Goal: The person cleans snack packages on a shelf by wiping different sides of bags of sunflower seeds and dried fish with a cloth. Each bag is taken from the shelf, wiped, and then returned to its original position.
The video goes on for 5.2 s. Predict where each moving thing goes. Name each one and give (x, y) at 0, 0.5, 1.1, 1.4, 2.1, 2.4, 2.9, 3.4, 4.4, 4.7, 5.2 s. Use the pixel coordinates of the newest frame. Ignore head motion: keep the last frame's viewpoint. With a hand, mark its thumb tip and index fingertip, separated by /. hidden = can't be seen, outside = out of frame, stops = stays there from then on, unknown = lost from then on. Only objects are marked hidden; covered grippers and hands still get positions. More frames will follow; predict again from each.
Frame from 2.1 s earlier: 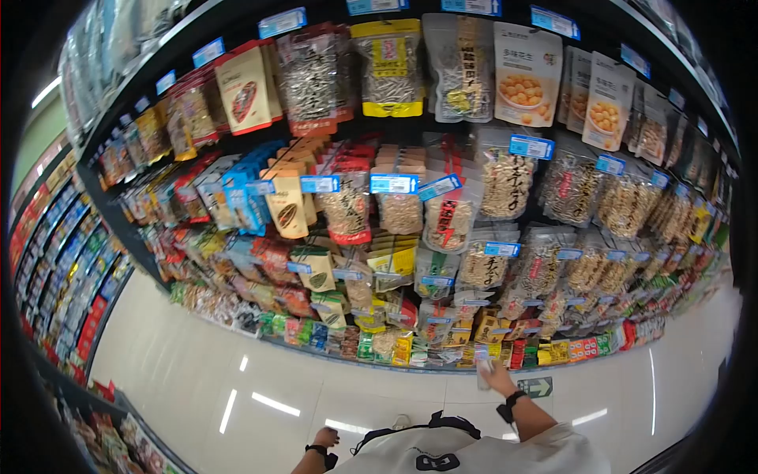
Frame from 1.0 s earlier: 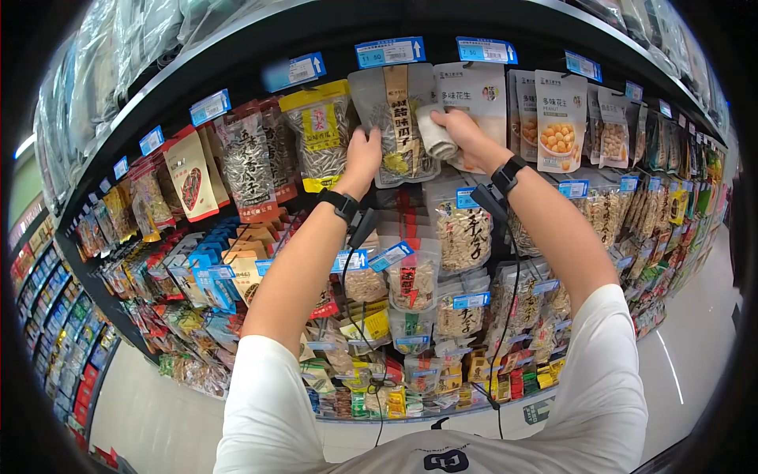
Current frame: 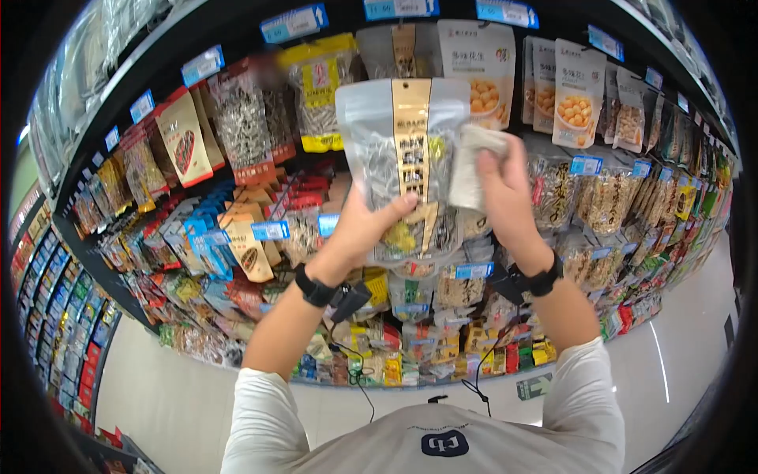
clear sunflower seed bag with gold stripe: (406, 169) (402, 312) (407, 326) (414, 320) (429, 303) (421, 304) (366, 259) (356, 241) (373, 241) (396, 247) (401, 269)
folded off-white cloth: (474, 166) (423, 274) (437, 271) (422, 282) (467, 250) (455, 267) (433, 275) (398, 307) (418, 297) (429, 267) (419, 264)
left hand: (414, 195)/(396, 161) (412, 338)/(400, 306) (411, 353)/(402, 324) (421, 350)/(411, 316) (435, 327)/(421, 297) (434, 331)/(419, 299) (385, 287)/(370, 271) (369, 265)/(365, 246) (360, 270)/(391, 246) (374, 272)/(398, 254) (385, 281)/(405, 264)
right hand: (481, 147)/(478, 135) (414, 281)/(423, 262) (438, 275)/(451, 260) (426, 287)/(428, 267) (471, 258)/(473, 238) (460, 279)/(458, 258) (425, 288)/(432, 265) (398, 313)/(396, 293) (407, 299)/(413, 280) (416, 270)/(429, 248) (415, 267)/(419, 244)

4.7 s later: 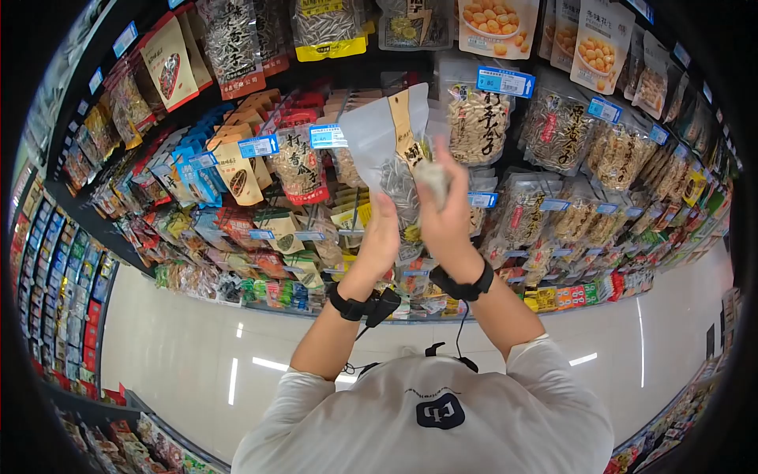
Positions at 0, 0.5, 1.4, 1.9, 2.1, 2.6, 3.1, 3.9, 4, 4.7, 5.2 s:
clear sunflower seed bag with gold stripe: (394, 160) (399, 185) (407, 182) (397, 187) (391, 185) (383, 187) (391, 192) (401, 201) (397, 193) (397, 204) (373, 178)
folded off-white cloth: (431, 181) (419, 179) (456, 169) (415, 185) (416, 185) (406, 200) (418, 186) (424, 172) (401, 195) (429, 180) (416, 206)
left hand: (368, 184)/(396, 169) (380, 197)/(403, 182) (414, 219)/(411, 195) (409, 227)/(409, 202) (404, 222)/(403, 199) (393, 220)/(392, 200) (403, 232)/(398, 209) (409, 238)/(398, 205) (407, 237)/(397, 205) (402, 243)/(401, 221) (382, 217)/(385, 201)
right hand: (416, 184)/(432, 160) (415, 182)/(421, 156) (443, 171)/(454, 154) (421, 189)/(410, 167) (423, 200)/(414, 167) (416, 237)/(413, 213) (418, 199)/(421, 158) (421, 188)/(426, 154) (409, 213)/(402, 185) (432, 209)/(411, 188) (431, 226)/(417, 192)

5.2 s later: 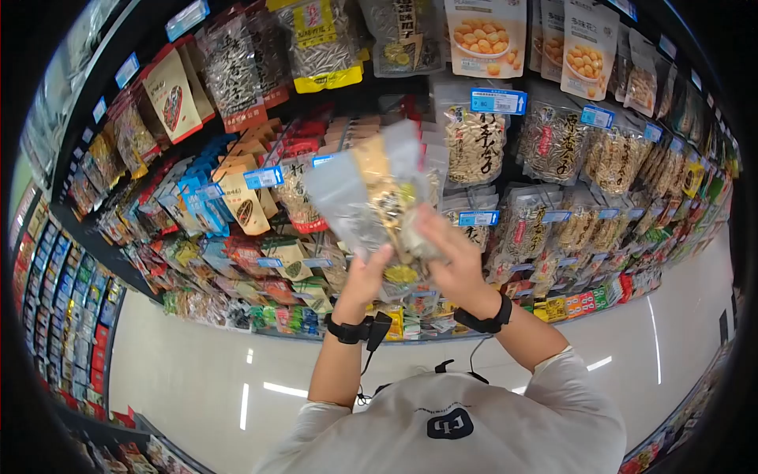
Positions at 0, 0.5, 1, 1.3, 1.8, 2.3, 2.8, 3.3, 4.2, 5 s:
clear sunflower seed bag with gold stripe: (377, 206) (396, 198) (397, 207) (392, 213) (370, 208) (374, 210) (383, 217) (387, 215) (426, 210) (426, 239)
folded off-white cloth: (419, 231) (430, 207) (435, 193) (438, 208) (411, 233) (402, 250) (395, 248) (398, 270) hidden (470, 223)
left hand: (387, 244)/(389, 227) (399, 238)/(397, 220) (402, 245)/(399, 222) (402, 248)/(400, 229) (379, 238)/(382, 223) (379, 242)/(390, 230) (412, 264)/(396, 234) (413, 268)/(404, 240) (400, 252)/(375, 207) (429, 270)/(416, 247)
right hand: (435, 249)/(419, 218) (425, 225)/(419, 194) (440, 212)/(439, 175) (433, 234)/(428, 198) (427, 251)/(414, 221) (413, 256)/(398, 233) (419, 245)/(393, 231) (420, 263)/(403, 255) (446, 265)/(454, 216) (474, 233)/(483, 213)

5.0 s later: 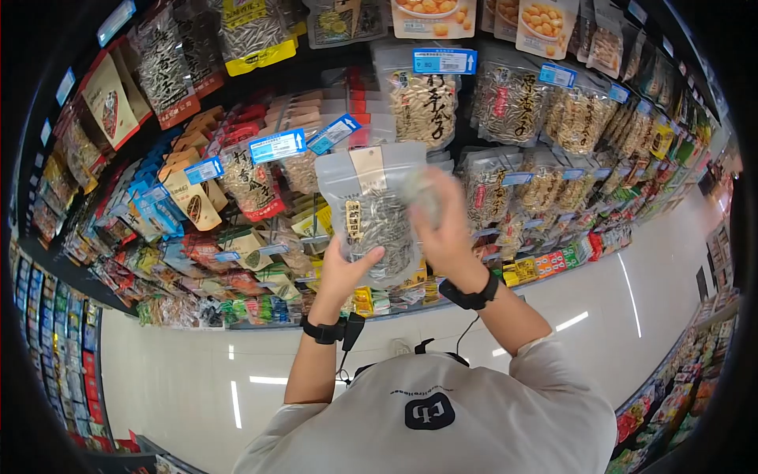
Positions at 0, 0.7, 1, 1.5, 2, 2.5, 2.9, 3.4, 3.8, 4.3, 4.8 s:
clear sunflower seed bag with gold stripe: (375, 214) (356, 240) (362, 237) (356, 249) (364, 257) (388, 246) (405, 236) (417, 232) (396, 232) (396, 240) (389, 236)
folded off-white cloth: (420, 193) (388, 201) (404, 169) (345, 216) (356, 228) (385, 262) (418, 266) (453, 252) (454, 257) (450, 271) (445, 281)
left hand: (382, 248)/(366, 223) (357, 275)/(345, 243) (359, 277)/(347, 246) (357, 281)/(345, 243) (365, 289)/(349, 251) (397, 286)/(376, 253) (417, 270)/(395, 243) (432, 259)/(411, 238) (417, 255)/(405, 234) (390, 250)/(412, 232) (396, 253)/(400, 233)
right hand: (426, 204)/(434, 181) (395, 209)/(387, 192) (414, 182)/(409, 161) (353, 229)/(347, 206) (367, 235)/(358, 218) (407, 261)/(380, 244) (439, 262)/(411, 252) (470, 254)/(453, 237) (471, 257)/(452, 245) (459, 273)/(448, 254) (459, 278)/(442, 272)

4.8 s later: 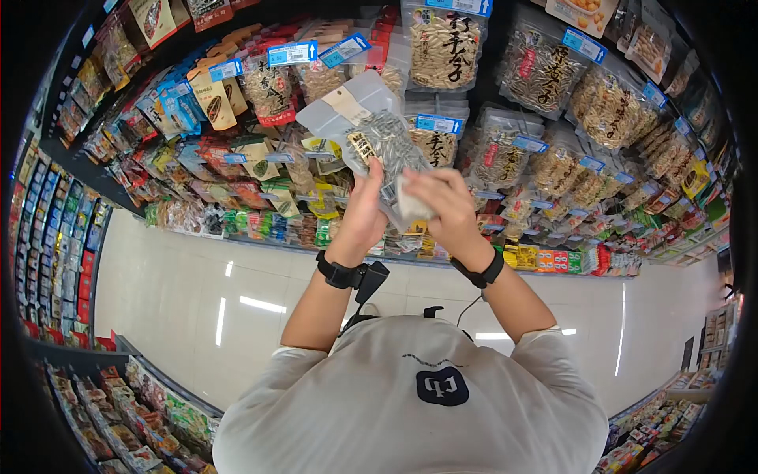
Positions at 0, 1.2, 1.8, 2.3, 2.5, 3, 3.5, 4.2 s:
clear sunflower seed bag with gold stripe: (371, 145) (338, 145) (352, 154) (339, 154) (296, 151) (307, 11) outside outside
folded off-white cloth: (412, 199) (448, 154) (421, 166) (412, 151) (369, 187) (333, 47) outside hidden
left hand: (370, 159)/(385, 148) (335, 155)/(350, 139) (328, 150)/(354, 139) (322, 153)/(352, 140) (284, 154)/(304, 138) (236, 37)/(269, 6) outside unknown
right hand: (430, 203)/(409, 185) (442, 167)/(450, 137) (407, 174)/(408, 148) (407, 165)/(407, 131) (370, 196)/(357, 177) (296, 77)/(330, 13) outside outside

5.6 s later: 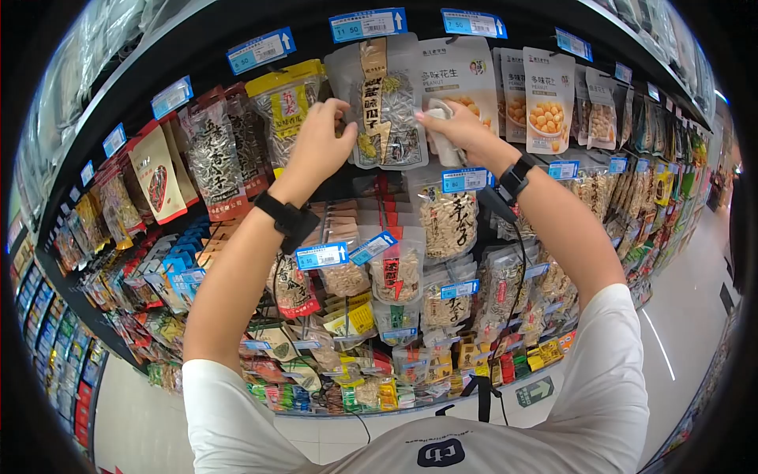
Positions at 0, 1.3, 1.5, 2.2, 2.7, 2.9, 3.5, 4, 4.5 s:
folded off-white cloth: (443, 133) hidden hidden hidden hidden (497, 454) (423, 362) (358, 160) (313, 128)
left hand: (353, 125)/(345, 107) (352, 470)/(351, 470) outside outside outside outside (276, 421)/(279, 420) (259, 229)/(261, 210) (277, 120)/(275, 120)
right hand: (417, 116)/(425, 113) (485, 429)/(488, 424) (498, 449)/(501, 444) (508, 466)/(512, 460) outside (484, 469)/(497, 450) (419, 367)/(423, 352) (341, 165)/(353, 143) (298, 123)/(308, 115)

